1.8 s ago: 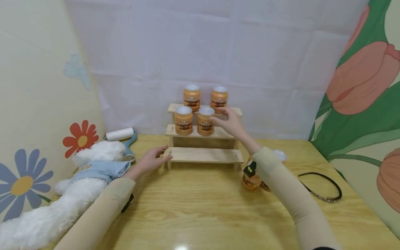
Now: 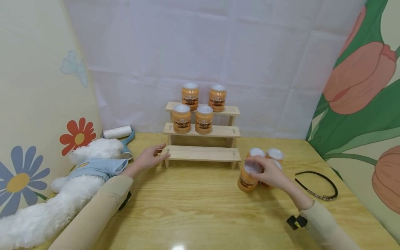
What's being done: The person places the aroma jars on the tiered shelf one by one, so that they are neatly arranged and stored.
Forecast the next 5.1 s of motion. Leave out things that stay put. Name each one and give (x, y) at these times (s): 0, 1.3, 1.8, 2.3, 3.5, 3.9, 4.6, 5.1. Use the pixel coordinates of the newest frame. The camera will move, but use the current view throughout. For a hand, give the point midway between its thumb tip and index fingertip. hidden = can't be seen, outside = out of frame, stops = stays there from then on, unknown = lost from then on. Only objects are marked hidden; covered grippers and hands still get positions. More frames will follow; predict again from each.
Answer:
orange aroma jar with white lid: (249, 177) (248, 180) (242, 183) (240, 168) (227, 125) (225, 123) stops
right hand: (233, 166) (234, 170) (229, 174) (228, 158) (214, 114) (211, 114) stops

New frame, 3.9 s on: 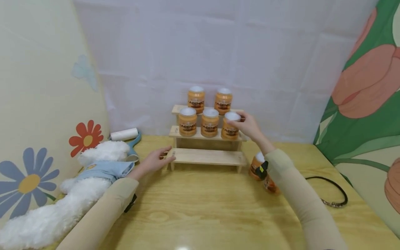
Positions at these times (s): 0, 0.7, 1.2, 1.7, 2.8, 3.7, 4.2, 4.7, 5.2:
right hand: (216, 117) (218, 115) (218, 114) (220, 117) (258, 152) (261, 168) (260, 171) (260, 173) (257, 176)

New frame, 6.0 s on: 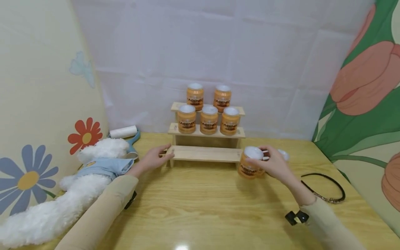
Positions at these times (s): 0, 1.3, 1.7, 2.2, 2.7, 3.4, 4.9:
orange aroma jar with white lid: (251, 162) (190, 149) (186, 146) (185, 144) stops
right hand: (238, 154) (178, 139) (174, 137) (172, 135) (172, 135) (172, 135) (228, 140)

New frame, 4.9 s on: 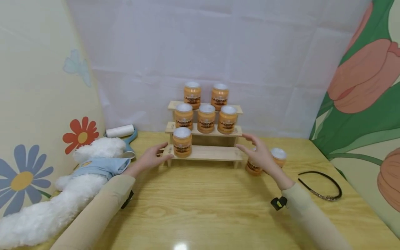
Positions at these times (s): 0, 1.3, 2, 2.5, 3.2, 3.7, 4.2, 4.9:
orange aroma jar with white lid: (254, 164) (256, 166) (256, 168) (246, 173) (225, 153) (212, 150) (208, 145) (206, 143)
right hand: (225, 139) (243, 154) (241, 159) (233, 162) (211, 143) (199, 139) (195, 136) (194, 134)

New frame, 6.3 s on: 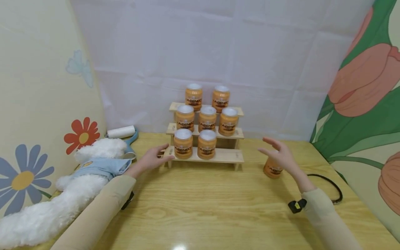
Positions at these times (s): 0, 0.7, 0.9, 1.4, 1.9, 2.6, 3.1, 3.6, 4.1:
orange aroma jar with white lid: (273, 167) (275, 165) (274, 165) (274, 166) (265, 168) (243, 156) (232, 149) (229, 146) (229, 146)
right hand: (247, 142) (263, 152) (262, 153) (259, 155) (251, 158) (229, 146) (219, 139) stops

